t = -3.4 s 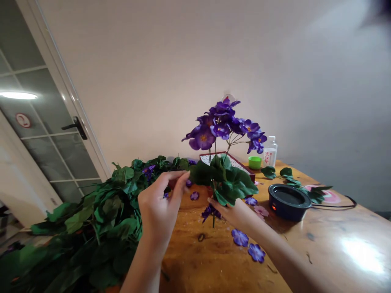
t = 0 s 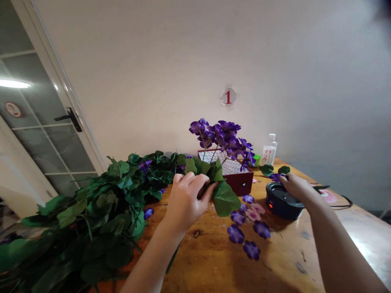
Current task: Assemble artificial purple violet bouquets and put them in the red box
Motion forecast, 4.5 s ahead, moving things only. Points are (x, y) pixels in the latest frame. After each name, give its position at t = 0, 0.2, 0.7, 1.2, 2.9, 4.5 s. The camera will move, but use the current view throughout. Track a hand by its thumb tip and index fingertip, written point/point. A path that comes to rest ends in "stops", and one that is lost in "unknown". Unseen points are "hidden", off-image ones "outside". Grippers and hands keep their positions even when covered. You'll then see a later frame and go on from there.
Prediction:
purple violet bouquet with green leaves: (217, 161) (218, 161) (221, 172) (228, 167) (222, 168) (227, 173)
purple violet flower sprig: (277, 177) (278, 173) (308, 156) (272, 169) (284, 174) (291, 161)
left hand: (213, 184)/(207, 189) (213, 185)/(208, 189) (218, 192)/(216, 194) (224, 201)/(221, 201) (216, 193)/(215, 195) (220, 197)/(217, 202)
right hand: (275, 177)/(281, 184) (276, 175)/(282, 180) (302, 148)/(301, 158) (266, 161)/(271, 171) (284, 172)/(291, 181) (291, 149)/(295, 160)

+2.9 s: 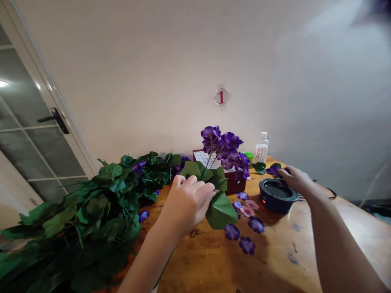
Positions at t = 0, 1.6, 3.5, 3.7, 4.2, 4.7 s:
purple violet bouquet with green leaves: (217, 167) (222, 171) (224, 167) (225, 168) (226, 167) (222, 167)
purple violet flower sprig: (276, 170) (282, 158) (268, 171) (269, 173) (266, 172) (264, 170)
left hand: (212, 192)/(211, 194) (215, 195)/(213, 200) (220, 202)/(220, 200) (221, 203)/(221, 201) (222, 203)/(221, 201) (219, 198)/(218, 199)
right hand: (276, 169)/(282, 177) (281, 146)/(285, 156) (258, 180)/(251, 166) (259, 180)/(251, 167) unknown

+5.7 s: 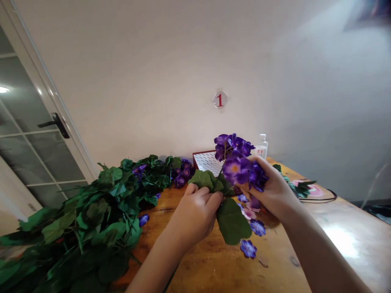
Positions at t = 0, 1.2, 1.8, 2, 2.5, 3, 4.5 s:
purple violet bouquet with green leaves: (226, 179) (215, 141) (196, 146) (189, 148) (132, 136) (150, 149) (201, 186)
left hand: (213, 203)/(220, 202) (184, 172)/(181, 162) (194, 180)/(193, 167) (188, 176)/(183, 169) (118, 166)/(124, 178) (120, 164)/(125, 175) (199, 179)/(200, 189)
right hand: (233, 181)/(241, 169) (193, 206)/(196, 212) unknown

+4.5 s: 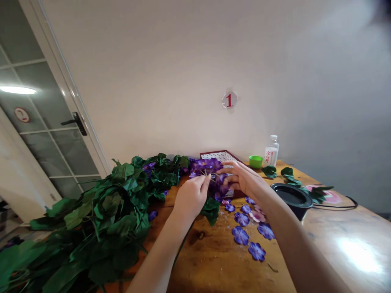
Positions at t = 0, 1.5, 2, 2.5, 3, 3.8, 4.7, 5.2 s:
purple violet bouquet with green leaves: (209, 186) (204, 193) (204, 193) (204, 193) (204, 193) (206, 187) (200, 180) (211, 190)
purple violet flower sprig: (222, 181) (279, 170) hidden hidden hidden (294, 170) (266, 166) (243, 162)
left hand: (209, 178)/(210, 188) (289, 270)/(277, 273) outside/(273, 282) outside/(276, 281) (285, 265)/(276, 252) (202, 199)/(202, 193) (189, 175)/(189, 175) (202, 182)/(202, 181)
right hand: (230, 166)/(222, 169) (265, 162)/(271, 175) unknown

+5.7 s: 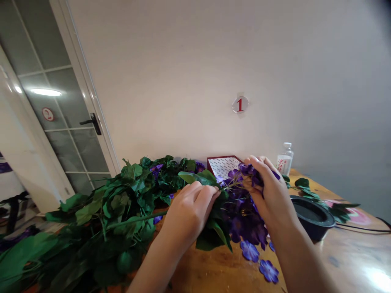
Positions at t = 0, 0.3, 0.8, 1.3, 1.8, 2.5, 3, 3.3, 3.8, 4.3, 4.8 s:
purple violet bouquet with green leaves: (225, 208) (226, 208) (225, 208) (226, 211) (226, 217) (221, 197) (177, 156) (193, 141) (214, 123) (218, 164) (224, 163)
purple violet flower sprig: (252, 175) (251, 175) (248, 176) (247, 176) (243, 188) (223, 165) hidden hidden hidden hidden hidden
left hand: (217, 195)/(215, 194) (218, 196)/(217, 195) (216, 195)/(216, 195) (213, 193)/(213, 192) (212, 195)/(212, 199) (203, 181)/(203, 189) (163, 168)/(168, 175) unknown
right hand: (250, 157)/(259, 171) (252, 158)/(260, 172) (251, 160)/(254, 172) (231, 181)/(231, 167) (226, 189)/(227, 187) (240, 169)/(244, 153) (218, 217)/(214, 204) (181, 234)/(178, 228) (216, 173)/(212, 173) (224, 168)/(227, 167) (207, 206)/(204, 193)

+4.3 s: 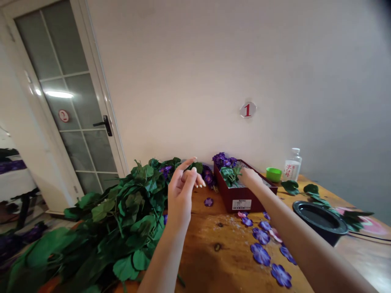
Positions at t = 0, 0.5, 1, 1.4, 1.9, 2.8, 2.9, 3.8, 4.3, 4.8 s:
green leafy stem without flowers: hidden hidden hidden hidden hidden hidden hidden (146, 200) (146, 188) (149, 182)
left hand: (194, 170)/(195, 160) (224, 219)/(230, 176) (233, 211)/(234, 178) (226, 200)/(228, 175) (233, 209)/(232, 178) (254, 218)/(247, 179) (255, 222)/(246, 180) (153, 201)/(147, 208) (159, 189)/(148, 192) (147, 175)/(148, 167)
right hand: (233, 172)/(236, 171) (233, 206)/(229, 194) (258, 171)/(254, 185) (263, 167)/(255, 188) (236, 192)/(232, 187) (249, 176)/(239, 180) (247, 182)/(238, 184) (254, 169)/(250, 189) (246, 176)/(247, 192) (253, 172)/(253, 186)

